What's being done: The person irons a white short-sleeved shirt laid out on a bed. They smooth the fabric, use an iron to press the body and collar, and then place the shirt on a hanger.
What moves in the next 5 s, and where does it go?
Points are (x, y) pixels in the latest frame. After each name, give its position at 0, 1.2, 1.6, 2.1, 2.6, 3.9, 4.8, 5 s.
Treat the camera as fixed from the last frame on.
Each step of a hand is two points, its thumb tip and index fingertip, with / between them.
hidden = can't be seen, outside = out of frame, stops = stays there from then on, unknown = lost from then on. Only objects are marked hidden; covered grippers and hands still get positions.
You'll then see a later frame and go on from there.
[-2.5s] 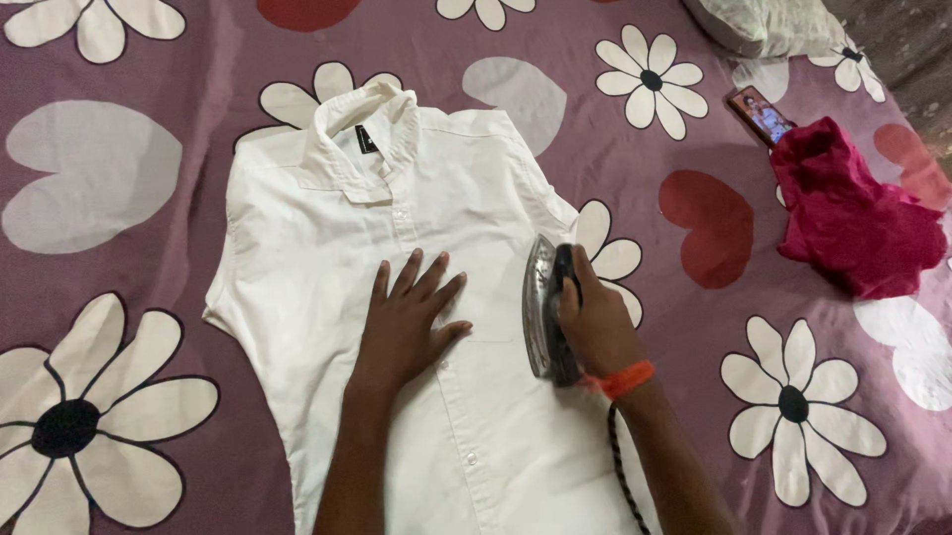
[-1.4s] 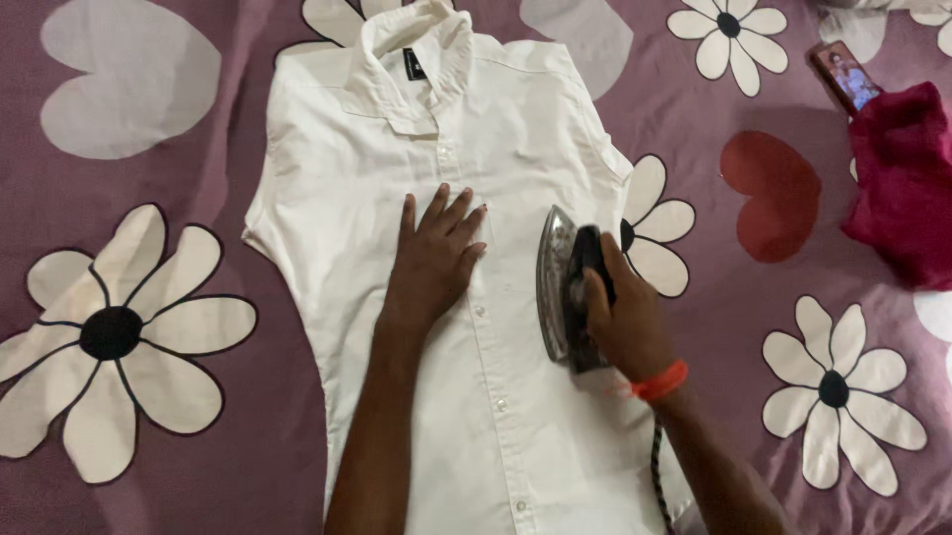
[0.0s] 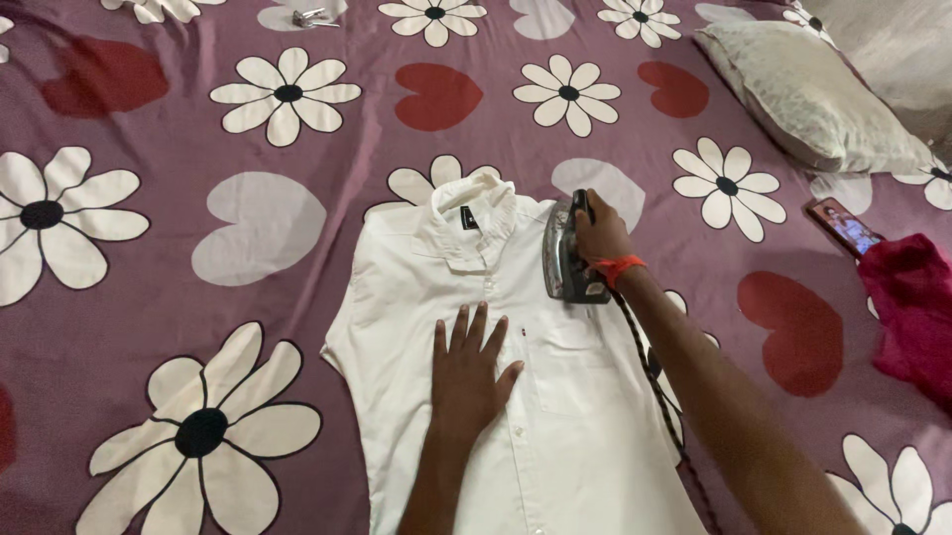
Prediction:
black and silver clothes iron: (570, 253) (526, 252) (541, 303) (582, 375) (562, 412) (614, 334) (590, 471) outside
left hand: (519, 365)/(501, 316) (508, 357)/(489, 314) (503, 355)/(487, 313) (504, 358)/(487, 314) (504, 356)/(487, 316) (502, 357)/(488, 317) (507, 448)/(485, 397) outside/(480, 517)
right hand: (580, 212)/(583, 196) (537, 205)/(537, 199) (535, 258)/(532, 252) (587, 337)/(595, 302) (566, 375)/(570, 339) (624, 301)/(631, 275) (591, 434)/(601, 387) outside/(615, 487)

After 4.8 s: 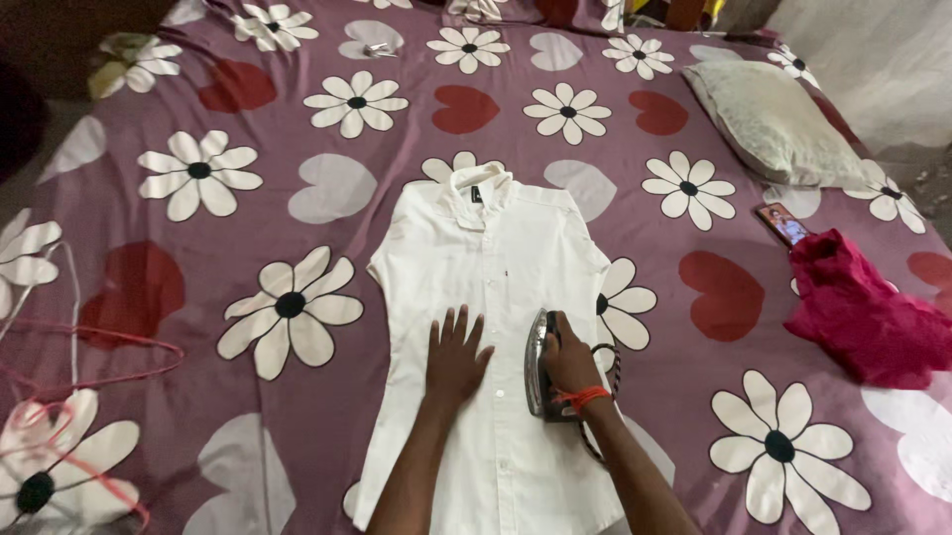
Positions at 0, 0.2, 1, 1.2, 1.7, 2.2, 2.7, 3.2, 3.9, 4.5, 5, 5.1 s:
black and silver clothes iron: (546, 367) (547, 436) outside outside (418, 450) (405, 364) (406, 337) (396, 339) (390, 288) (404, 234) (407, 229) (411, 220)
left hand: (490, 348)/(478, 314) (478, 418)/(465, 381) (408, 519)/(388, 481) (375, 522)/(355, 488) (361, 527)/(346, 493) outside/(355, 497) outside/(346, 500) (372, 275)/(357, 259) (355, 261)/(353, 254) stops
right hand: (547, 339)/(559, 312) (550, 405)/(559, 372) outside outside/(749, 505) (424, 411)/(424, 381) (410, 332)/(402, 313) (412, 305)/(405, 286) (403, 305)/(403, 282) (390, 261)/(389, 242) (407, 200)/(405, 189) (412, 190)/(408, 186) (414, 185)/(410, 182)

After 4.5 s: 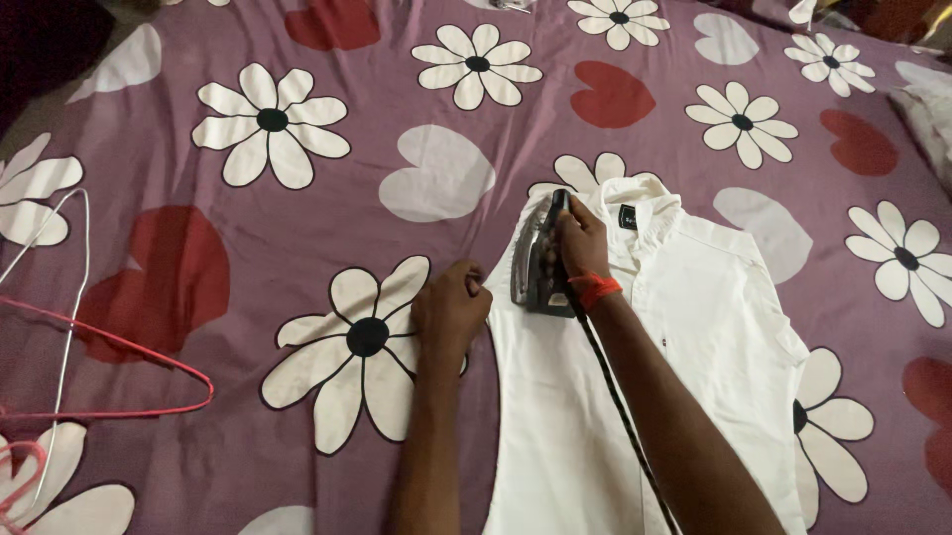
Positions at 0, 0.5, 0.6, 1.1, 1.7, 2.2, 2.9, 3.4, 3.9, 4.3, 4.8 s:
black and silver clothes iron: (544, 259) (546, 250) (552, 240) (562, 280) (567, 243) (553, 271) (584, 330) (566, 378) (599, 323) (554, 369) (544, 291)
right hand: (561, 214)/(554, 197) (566, 201)/(557, 194) (570, 195)/(560, 188) (593, 229)/(585, 221) (597, 191)/(588, 192) (574, 222)/(566, 208) (610, 286)/(609, 263) (598, 330)/(609, 305) (630, 275)/(623, 270) (574, 331)/(578, 298) (558, 244)/(551, 231)

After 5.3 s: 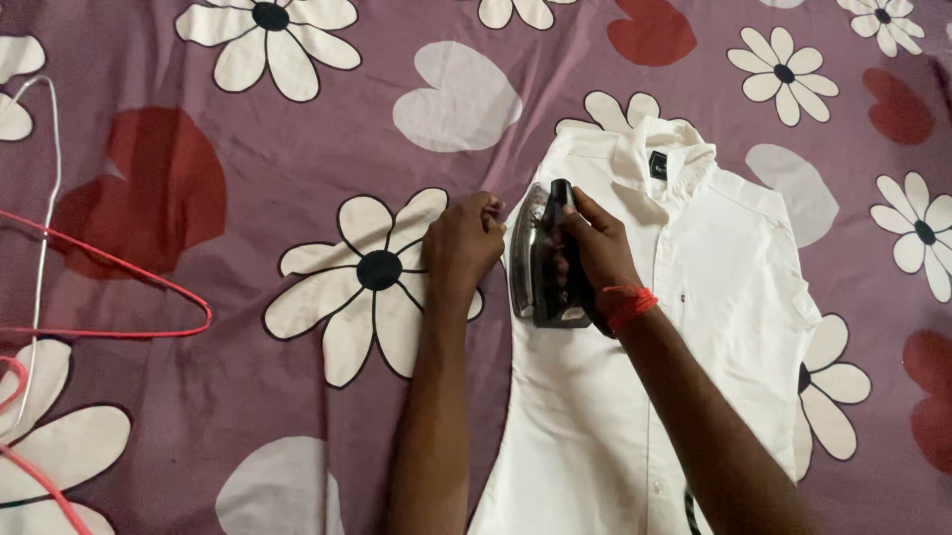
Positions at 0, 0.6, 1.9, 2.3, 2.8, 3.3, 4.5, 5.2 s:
black and silver clothes iron: (547, 259) (540, 442) (621, 323) (617, 275) (602, 222) (577, 226) (582, 373) (622, 321)
right hand: (565, 215)/(565, 185) (566, 415)/(569, 377) (649, 281)/(648, 255) (646, 233)/(640, 208) (631, 173)/(626, 156) (602, 174)/(594, 160) (617, 338)/(619, 308) (652, 276)/(652, 255)

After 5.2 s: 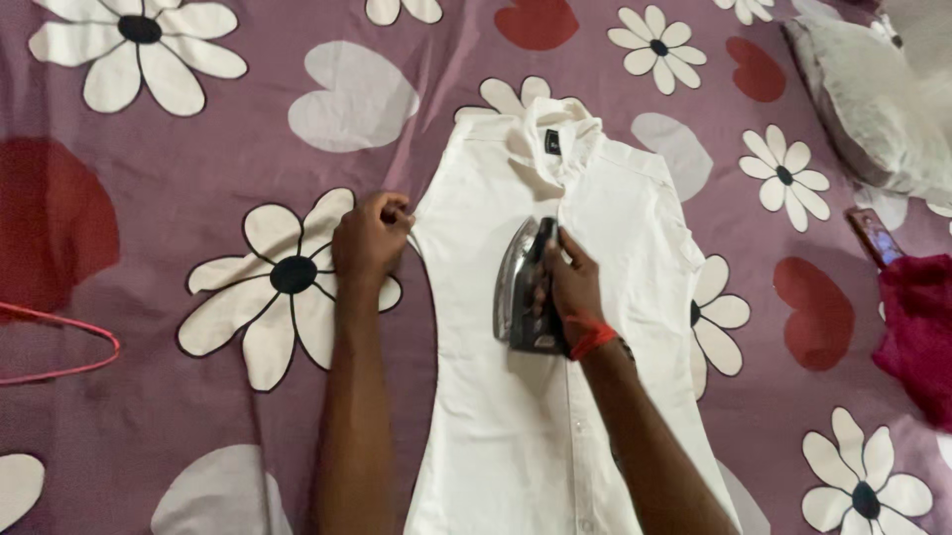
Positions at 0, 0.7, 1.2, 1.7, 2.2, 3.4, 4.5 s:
black and silver clothes iron: (530, 291) (488, 413) (462, 293) (477, 481) (499, 319) (507, 427) outside
left hand: (410, 220)/(402, 203) outside/(416, 491) outside/(409, 502) outside/(413, 505) outside/(406, 498) outside/(405, 500) (398, 526)/(402, 478)
right hand: (549, 245)/(550, 225) (501, 368)/(497, 334) (472, 247)/(464, 224) (491, 428)/(489, 387) (519, 276)/(525, 251) (524, 377)/(516, 347) (484, 494)/(471, 444)

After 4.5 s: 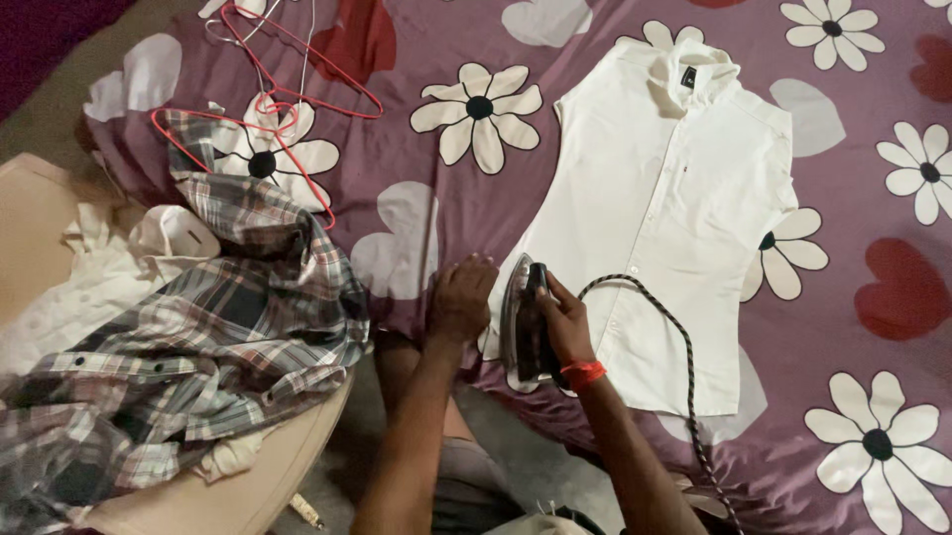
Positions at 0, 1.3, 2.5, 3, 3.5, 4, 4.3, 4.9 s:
black and silver clothes iron: (530, 324) outside (551, 348) (682, 410) (617, 384) (639, 397) (686, 426) (699, 372)
left hand: (479, 292)/(492, 263) (477, 300)/(476, 277) (501, 309)/(507, 284) (502, 312)/(507, 287) (501, 318)/(507, 292) (502, 312)/(508, 289) (529, 318)/(527, 282) (600, 374)/(607, 341)
right hand: (540, 289)/(542, 264) outside (570, 332)/(580, 307) (692, 423)/(694, 386) (606, 384)/(605, 363) (628, 399)/(625, 374) (681, 425)/(675, 397) (693, 356)/(688, 338)

